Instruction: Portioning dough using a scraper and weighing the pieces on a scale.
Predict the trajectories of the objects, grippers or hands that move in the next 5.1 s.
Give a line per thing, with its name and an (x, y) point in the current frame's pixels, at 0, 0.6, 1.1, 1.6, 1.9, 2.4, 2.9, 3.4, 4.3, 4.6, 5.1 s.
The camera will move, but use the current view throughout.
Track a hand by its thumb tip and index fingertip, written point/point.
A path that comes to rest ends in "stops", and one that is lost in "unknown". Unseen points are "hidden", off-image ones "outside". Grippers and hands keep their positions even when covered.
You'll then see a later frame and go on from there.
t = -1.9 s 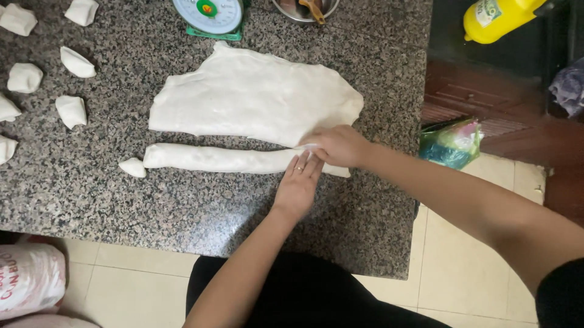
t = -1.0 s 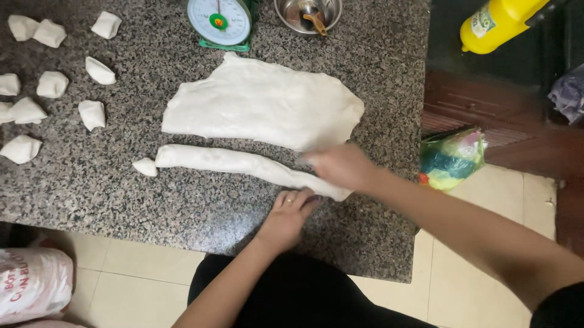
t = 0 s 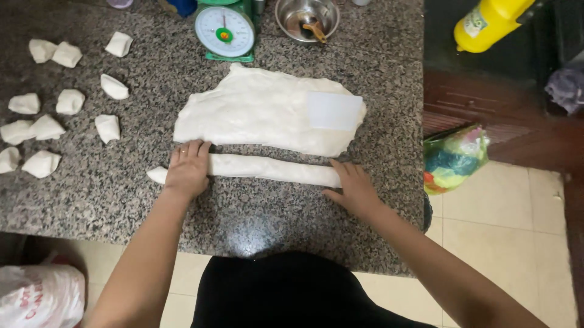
white plastic dough scraper: (333, 111) (333, 111) (333, 111) (333, 111) (336, 108) (329, 110) (226, 188) (197, 185) (203, 189) (224, 179) (228, 186)
long dough strip: (269, 169) (262, 168) (312, 197) (310, 200) (299, 196) (272, 194) (293, 196) (288, 197) (298, 200) stops
left hand: (202, 176)/(206, 142) (204, 190)/(203, 166) (219, 205)/(229, 182) (230, 197)/(217, 181) (221, 192)/(214, 181) (208, 190)/(213, 177) (207, 194)/(213, 181) (201, 193)/(208, 181) (185, 86)/(173, 72) outside outside
right hand: (326, 189)/(332, 161) (319, 206)/(330, 192) (399, 209)/(392, 192) (367, 150)/(378, 139) (341, 106)/(364, 101) (344, 111)/(362, 115) (245, 173)/(256, 185) (200, 184)/(224, 174) (207, 178)/(232, 176) (237, 184)/(250, 185) (238, 191)/(251, 192)

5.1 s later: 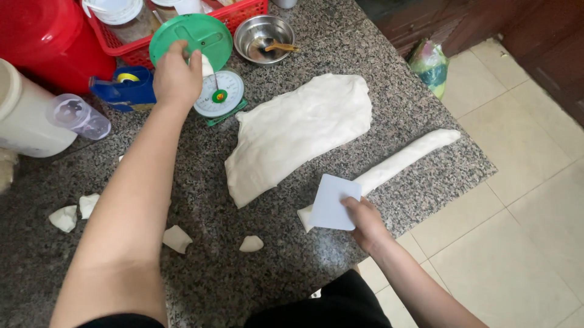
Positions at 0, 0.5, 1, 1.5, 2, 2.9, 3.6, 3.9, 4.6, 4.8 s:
white plastic dough scraper: (336, 202) (350, 212) (327, 230) (270, 239) (242, 244) (357, 204) (316, 224) (319, 232) (327, 210) (328, 207)
small dough scrap: (251, 244) (251, 244) (251, 244) (255, 238) (256, 240) (259, 242) (241, 253) (258, 245) (257, 242) (257, 237)
cut dough piece: (204, 66) (200, 66) (234, 233) (250, 255) (247, 260) (189, 277) stops
left hand: (196, 54)/(184, 45) (206, 78)/(186, 49) (241, 241)/(235, 227) (261, 261)/(257, 245) (255, 262)/(250, 248) (260, 245)/(256, 230) (163, 280)/(161, 270) (114, 323)/(112, 314) (242, 267)/(250, 262) (276, 258)/(286, 257)
right hand: (345, 201)/(346, 197) (361, 212)/(361, 206) (319, 224)/(327, 210) (270, 232)/(272, 211) (253, 251)/(252, 234) (355, 200)/(363, 186) (292, 233)/(285, 214) (254, 248)/(245, 236) (315, 217)/(351, 190) (314, 215)/(357, 194)

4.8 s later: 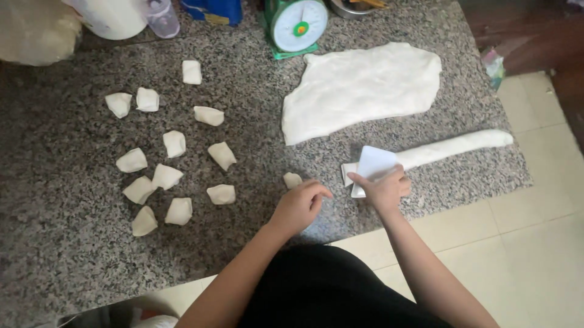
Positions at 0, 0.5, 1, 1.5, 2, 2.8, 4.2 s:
white plastic dough scraper: (373, 169) (395, 165) (377, 155) (373, 153) (370, 140) (378, 138) (359, 170)
long dough strip: (427, 153) (421, 150) (434, 147) (446, 154) stops
cut dough piece: hidden hidden hidden hidden (336, 154) outside (177, 241)
left hand: (320, 197)/(329, 199) (344, 185)/(342, 159) (356, 185)/(351, 168) (355, 187)/(349, 163) (343, 164)/(336, 138) (302, 7)/outside (191, 243)/(159, 237)
right hand: (350, 176)/(396, 168) (393, 165)/(392, 163) (372, 172)/(376, 154) (367, 171)/(372, 152) (360, 157)/(365, 142) (367, 154)/(371, 146) (357, 167)/(368, 155)

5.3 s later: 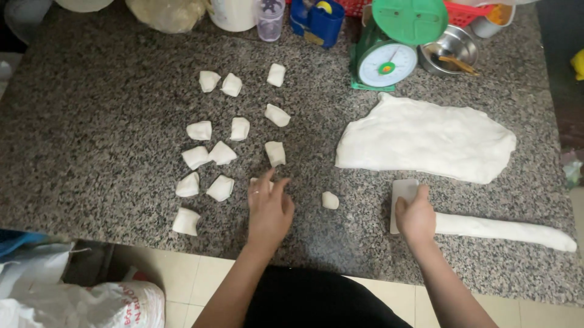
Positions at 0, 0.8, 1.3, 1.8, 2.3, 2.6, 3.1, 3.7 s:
white plastic dough scraper: (403, 203) (402, 204) (407, 204) (440, 214) (432, 202) (427, 198) (424, 185) (436, 187)
long dough strip: (497, 230) (497, 230) (497, 230) (497, 230) (487, 210) (500, 214) stops
left hand: (288, 197)/(288, 179) (305, 197)/(307, 183) (307, 201)/(309, 188) (358, 208)/(367, 193) (408, 220)/(409, 197) (401, 222)/(403, 200) (421, 140)/(417, 106) (401, 33)/outside
right hand: (399, 200)/(415, 194) (400, 201)/(418, 193) (405, 201)/(424, 193) (435, 209)/(458, 204) (431, 210)/(445, 197) (423, 212)/(436, 194) (424, 201)/(429, 183) (438, 200)/(444, 187)

